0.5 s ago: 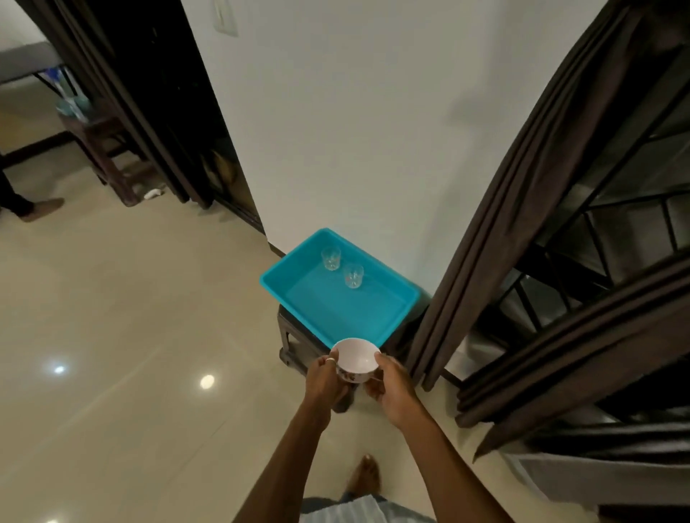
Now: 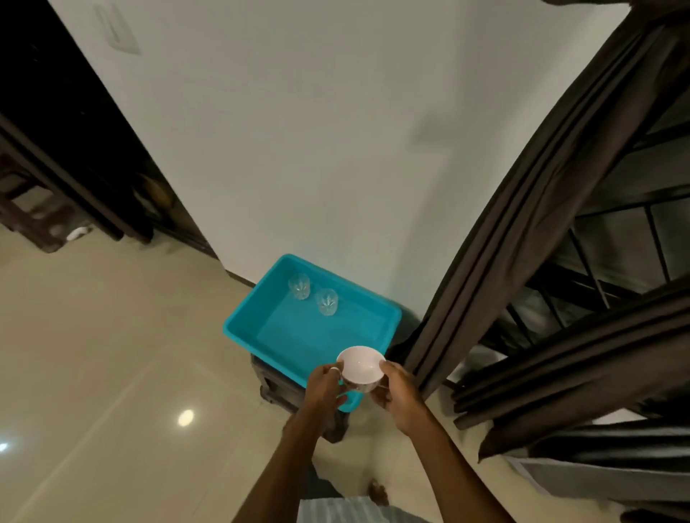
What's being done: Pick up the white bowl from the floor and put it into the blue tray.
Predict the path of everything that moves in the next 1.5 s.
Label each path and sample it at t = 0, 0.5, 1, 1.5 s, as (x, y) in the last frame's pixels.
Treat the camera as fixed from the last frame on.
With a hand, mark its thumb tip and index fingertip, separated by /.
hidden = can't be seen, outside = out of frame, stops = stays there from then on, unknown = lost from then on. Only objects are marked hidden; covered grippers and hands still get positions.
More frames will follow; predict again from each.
white bowl: (361, 368) (335, 341) (349, 321) (355, 317)
left hand: (337, 364)/(340, 369) (316, 337)/(318, 334) (335, 316)/(338, 314) (344, 316)/(347, 314)
right hand: (380, 365)/(376, 363) (347, 345)/(351, 348) (360, 328)/(362, 328) (363, 322)/(366, 323)

